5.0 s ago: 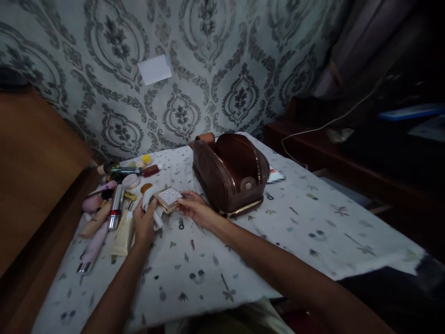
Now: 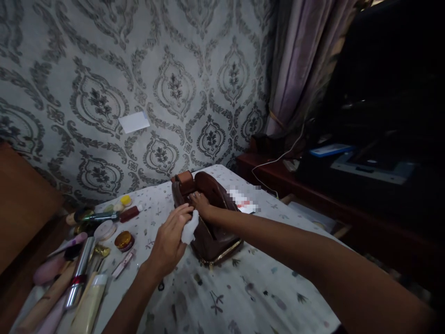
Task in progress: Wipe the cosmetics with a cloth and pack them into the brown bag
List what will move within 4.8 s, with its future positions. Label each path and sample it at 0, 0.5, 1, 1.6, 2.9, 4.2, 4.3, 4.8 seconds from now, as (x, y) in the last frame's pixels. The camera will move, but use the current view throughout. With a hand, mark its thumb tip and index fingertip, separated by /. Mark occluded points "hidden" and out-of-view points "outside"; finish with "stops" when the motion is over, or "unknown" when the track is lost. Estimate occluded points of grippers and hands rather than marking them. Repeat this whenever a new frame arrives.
white cloth: (190, 227) (191, 225) (169, 240) (154, 263) (158, 258) (118, 255) (117, 254) (136, 263)
round pink compact: (105, 231) (105, 231) (105, 231) (105, 231) (105, 231) (138, 221) (140, 227) (141, 255)
left hand: (181, 234)/(196, 218) (181, 232)/(195, 219) (160, 257)/(170, 239) (152, 270)/(155, 264) (156, 267)/(157, 262) (112, 250)/(112, 240) (114, 251)/(111, 239) (136, 248)/(140, 241)
right hand: (186, 207)/(186, 200) (186, 205)/(183, 203) (198, 197)/(197, 198) (141, 245)/(134, 247) (123, 211)/(125, 212) (141, 212)/(140, 219) (143, 220)/(141, 228) (139, 260)/(134, 255)

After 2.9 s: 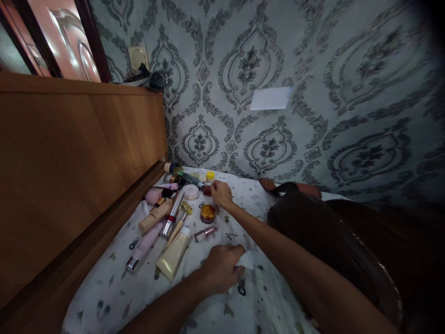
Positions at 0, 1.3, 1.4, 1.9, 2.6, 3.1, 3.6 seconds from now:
white cloth: (245, 262) (213, 229) (214, 230) (236, 255) (227, 258) (225, 259) (223, 257)
round pink compact: (190, 192) (242, 211) (242, 218) (250, 256) (242, 249) (235, 250) (232, 258)
left hand: (242, 269)/(242, 264) (212, 223)/(207, 210) (216, 226)/(210, 210) (246, 243)/(239, 233) (233, 226)/(237, 235) (225, 223)/(227, 230) (235, 226)/(225, 233)
right hand: (213, 186)/(211, 187) (254, 206)/(246, 211) (252, 215)/(244, 220) (261, 266)/(238, 247) (260, 252)/(237, 240) (245, 255)/(241, 241) (219, 276)/(234, 238)

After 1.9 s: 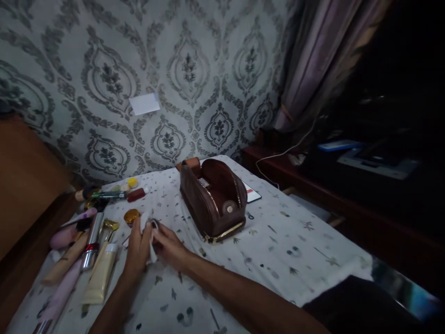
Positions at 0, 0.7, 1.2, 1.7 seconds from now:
white cloth: (148, 234) (143, 241) (144, 243) (136, 243)
round pink compact: (154, 227) (151, 227) (151, 231) (148, 238)
left hand: (149, 221)/(151, 216) (136, 215)/(151, 219) (132, 217)/(144, 220) (136, 214)/(137, 224)
right hand: (153, 230)/(146, 228) (156, 221)/(150, 223) (153, 230)/(155, 221) (140, 258)/(150, 223)

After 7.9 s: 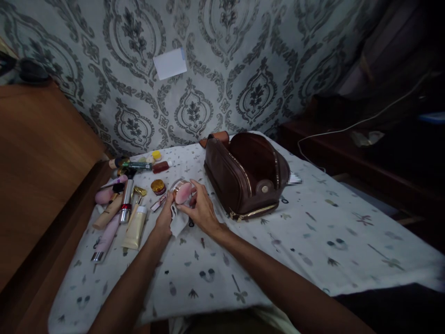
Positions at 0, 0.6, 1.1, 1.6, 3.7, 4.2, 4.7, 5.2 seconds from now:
white cloth: (178, 222) (179, 221) (179, 221) (178, 218) (192, 222) (191, 219) stops
round pink compact: (183, 193) (188, 190) (191, 191) (184, 189) hidden hidden (233, 153) (233, 153)
left hand: (173, 189)/(182, 190) (180, 190)/(188, 193) (180, 190)/(187, 197) (181, 195)/(175, 186) (201, 205)/(197, 200) (199, 203)/(196, 199) (197, 203)/(197, 201) (195, 202)/(195, 204)
right hand: (178, 204)/(188, 180) (182, 199)/(190, 177) (185, 198)/(190, 179) (182, 202)/(189, 177) unknown

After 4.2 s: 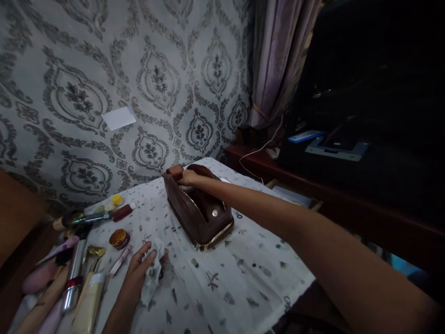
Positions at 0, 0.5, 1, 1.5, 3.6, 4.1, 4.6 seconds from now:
white cloth: (152, 271) (152, 273) (150, 270) (141, 268) (155, 248) (153, 248) (151, 248)
left hand: (158, 249)/(159, 242) (157, 249)/(160, 244) (153, 249)/(158, 248) (129, 245)/(138, 247) (155, 242)/(153, 252) unknown

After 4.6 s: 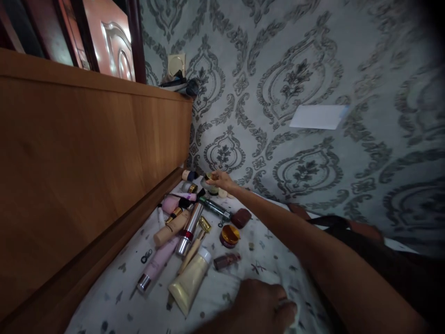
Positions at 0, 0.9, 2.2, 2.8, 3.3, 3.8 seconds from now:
white cloth: (292, 315) (242, 271) hidden outside outside outside
frosted jar with gold lid: (212, 184) (286, 299) outside outside outside outside
left hand: (295, 308)/(284, 315) (245, 240)/(249, 243) unknown
right hand: (205, 182)/(209, 178) (289, 317)/(291, 286) outside/(332, 326) outside outside outside

